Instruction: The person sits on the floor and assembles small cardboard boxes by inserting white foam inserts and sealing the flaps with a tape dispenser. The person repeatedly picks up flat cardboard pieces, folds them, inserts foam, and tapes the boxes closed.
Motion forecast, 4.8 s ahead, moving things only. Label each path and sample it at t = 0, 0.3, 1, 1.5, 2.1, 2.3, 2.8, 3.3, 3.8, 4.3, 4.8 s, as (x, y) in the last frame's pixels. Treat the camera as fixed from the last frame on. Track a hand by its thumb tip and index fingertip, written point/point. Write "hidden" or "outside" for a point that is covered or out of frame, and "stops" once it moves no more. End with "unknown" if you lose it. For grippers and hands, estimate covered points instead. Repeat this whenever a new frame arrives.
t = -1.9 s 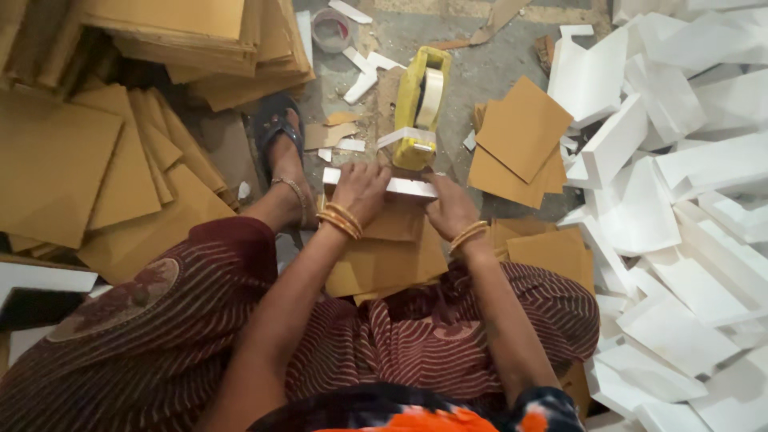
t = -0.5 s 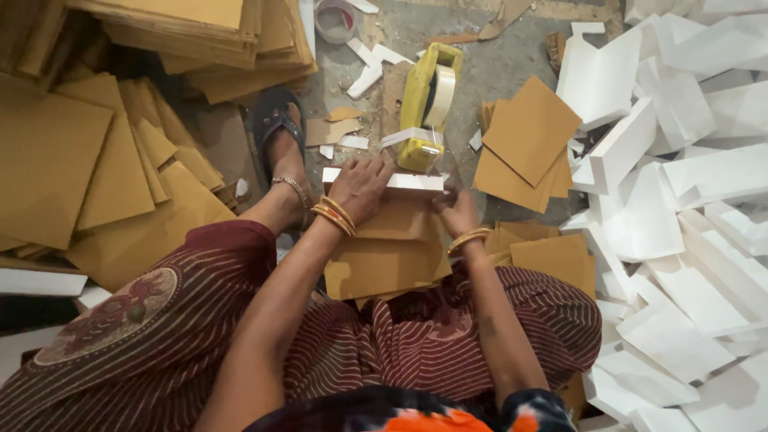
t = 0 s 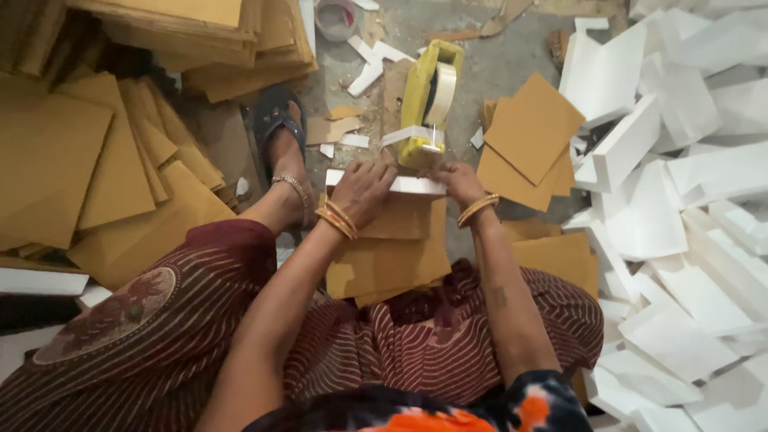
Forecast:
white foam corner piece with cardboard lining: (391, 202) (398, 214) (428, 215) (425, 215) (447, 207) (448, 202) (440, 222) (438, 227) (438, 222) (441, 215) (556, 193)
left hand: (381, 189)/(394, 166) (396, 202)/(405, 192) (383, 183)/(390, 173) (385, 187)/(393, 179) (414, 200)/(411, 175) (409, 197)/(406, 175) (399, 205)/(400, 182) (405, 209)/(398, 191) (409, 210)/(409, 177) (412, 206)/(412, 172) (401, 183)/(391, 164)
right hand: (433, 172)/(426, 170) (435, 200)/(428, 199) (478, 219)/(472, 191) (438, 149)/(435, 151) (412, 212)/(408, 206) (415, 210)/(412, 210) (421, 180)/(416, 178) (429, 198)/(436, 192) (444, 222)/(447, 195) (446, 225)/(449, 190) (559, 223)/(563, 220)

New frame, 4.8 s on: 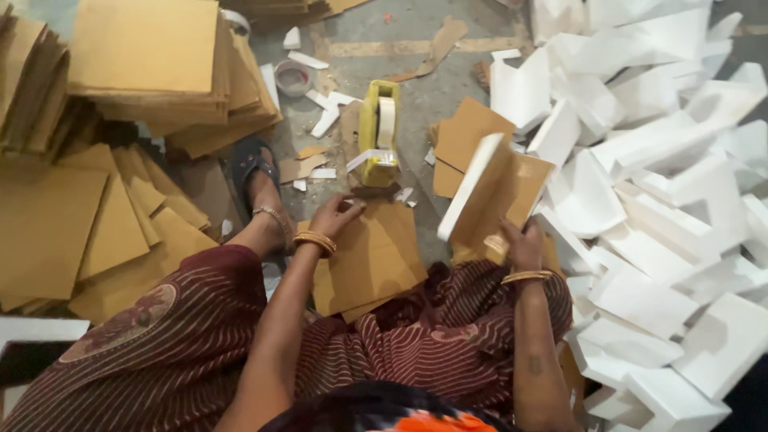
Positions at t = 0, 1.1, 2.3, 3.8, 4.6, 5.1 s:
white L-shaped foam piece: (553, 136) (557, 137) (372, 274) (381, 236) (394, 224) (395, 225)
small brown cardboard sheet: (469, 131) (469, 131) (469, 131) (469, 131) (475, 146) (508, 115)
large brown cardboard sheet: (372, 256) (372, 256) (365, 229) (392, 193) hidden hidden
left hand: (363, 210)/(353, 196) (354, 251)/(336, 210) (352, 232)/(340, 202) (352, 224)/(350, 207) (387, 228)/(377, 210) (388, 230)/(379, 214)
right hand: (502, 220)/(507, 217) (527, 176)/(560, 152) (420, 275)/(412, 251) (409, 234)/(414, 198) (503, 146)/(523, 150) (530, 111)/(538, 113)

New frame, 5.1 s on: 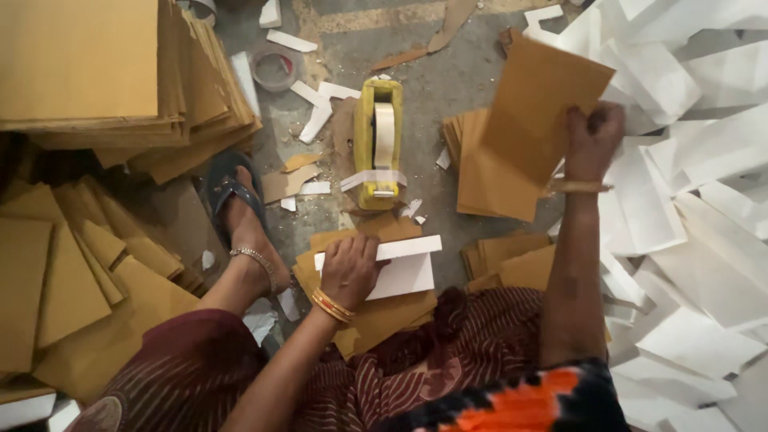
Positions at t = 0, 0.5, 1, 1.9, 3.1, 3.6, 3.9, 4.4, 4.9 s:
white L-shaped foam piece: (394, 264) (396, 263) (394, 256) (383, 253) (356, 240) stops
small brown cardboard sheet: (542, 108) (504, 162) (505, 142) (377, 281) (362, 275) (369, 271) stops
left hand: (388, 261)/(376, 243) (389, 260)/(376, 240) (388, 254)/(378, 238) (392, 255)/(384, 232) (350, 245)/(351, 228) (353, 241)/(352, 233) (353, 239)/(352, 229) (352, 240)/(356, 226) (355, 251)/(356, 226)
right hand: (572, 108)/(582, 110) (491, 190)/(490, 171) (494, 166)/(489, 147) (378, 305)/(368, 269) (395, 254)/(398, 223) (401, 165)/(397, 166) (403, 239)/(399, 239) (401, 241)/(406, 247) (421, 212)/(414, 203)

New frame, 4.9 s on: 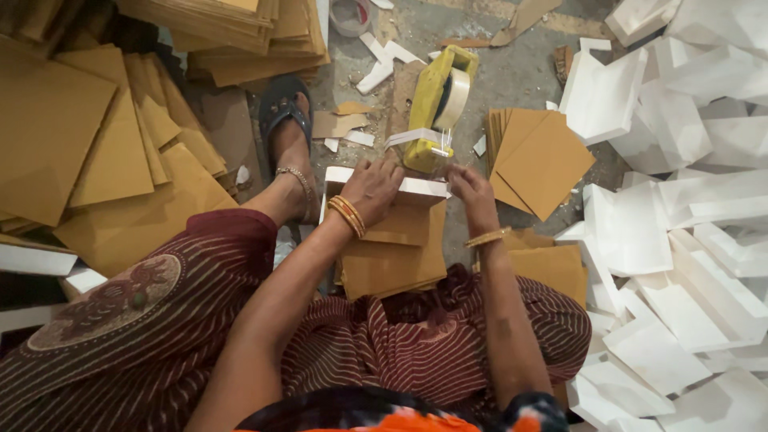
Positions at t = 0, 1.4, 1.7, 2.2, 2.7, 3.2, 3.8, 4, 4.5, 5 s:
white L-shaped foam piece: (396, 190) (430, 210) (427, 209) (450, 200) (449, 194) (446, 199) (442, 212) (441, 208) (472, 170) (400, 185)
small brown cardboard sheet: (398, 223) (413, 234) (413, 234) (453, 230) (456, 225) (431, 231) (429, 240) (430, 236) (464, 211) (402, 216)
left hand: (389, 199)/(396, 176) (374, 189)/(390, 168) (375, 195)/(390, 178) (402, 188)/(411, 174) (413, 199)/(410, 175) (401, 203)/(403, 179) (404, 214)/(393, 199) (403, 211)/(395, 193) (439, 203)/(417, 156) (391, 185)/(407, 165)
right hand: (454, 180)/(448, 171) (488, 223)/(480, 195) (442, 144)/(439, 148) (413, 211)/(410, 206) (413, 214)/(409, 209) (422, 169)/(425, 172) (419, 194)/(423, 190) (429, 184)/(436, 183) (484, 208)/(503, 195) (450, 237)/(451, 234)

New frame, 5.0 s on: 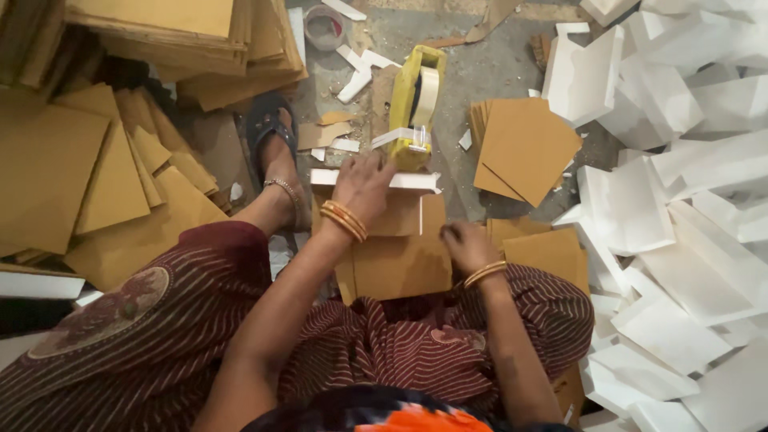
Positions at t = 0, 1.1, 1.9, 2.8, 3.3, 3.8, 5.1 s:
white L-shaped foam piece: (386, 184) (383, 179) (383, 192) (393, 202) (409, 195) (419, 192) (438, 186)
small brown cardboard sheet: (391, 214) (384, 214) (387, 220) (392, 234) (405, 225) (419, 220) (419, 216)
left hand: (378, 184)/(392, 163) (375, 181)/(384, 163) (372, 195)/(390, 176) (393, 203)/(414, 187) (385, 191)/(396, 177) (377, 187)/(389, 174) (393, 197)/(394, 161)
right hand: (443, 231)/(444, 228) (414, 198)/(412, 199) (420, 191)/(416, 182) (417, 202)/(413, 196) (455, 214)/(447, 190) (434, 135)/(432, 139) (434, 190)/(438, 184)

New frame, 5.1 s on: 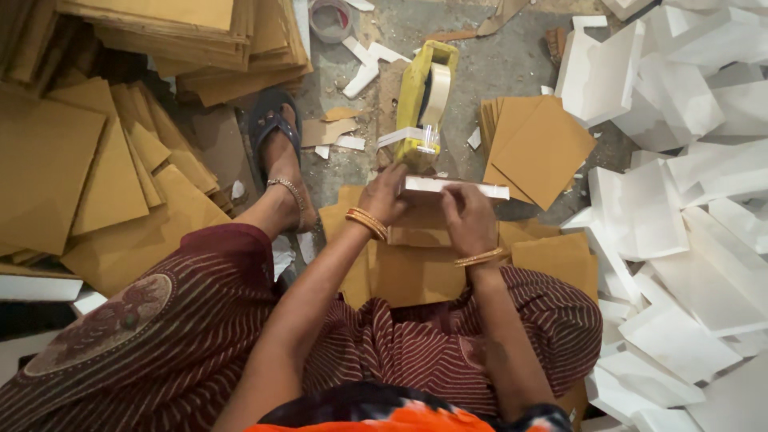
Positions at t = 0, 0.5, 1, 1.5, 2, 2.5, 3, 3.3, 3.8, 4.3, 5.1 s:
white L-shaped foam piece: (449, 191) (442, 208) (437, 210) (435, 209) (442, 205) (444, 205) (544, 174) hidden hidden hidden hidden
white L-shaped foam piece: (637, 212) (637, 212) (637, 212) (637, 212) (637, 212) (637, 212) (637, 212) (637, 212) (637, 212) (653, 186) (431, 279)
small brown cardboard sheet: (430, 221) (426, 237) (428, 240) (429, 241) (430, 234) (430, 233) (569, 193) hidden hidden hidden hidden
left hand: (403, 201)/(404, 164) (400, 210)/(402, 186) (390, 207)/(398, 191) (393, 206)/(397, 192) (407, 212)/(407, 182) (406, 207)/(407, 181) (407, 213)/(397, 187) (399, 231)/(395, 191) (393, 234)/(391, 190) (394, 238)/(392, 194) (388, 229)/(398, 196)
right hand: (445, 195)/(450, 189) (430, 211)/(430, 194) (414, 183)/(417, 188) (428, 195)/(448, 188) (446, 222)/(445, 194) (453, 223)/(449, 189) (561, 219)/(563, 219) (441, 215)/(447, 192) (597, 207)/(622, 187) (680, 225)/(710, 218) (481, 271)/(471, 239)

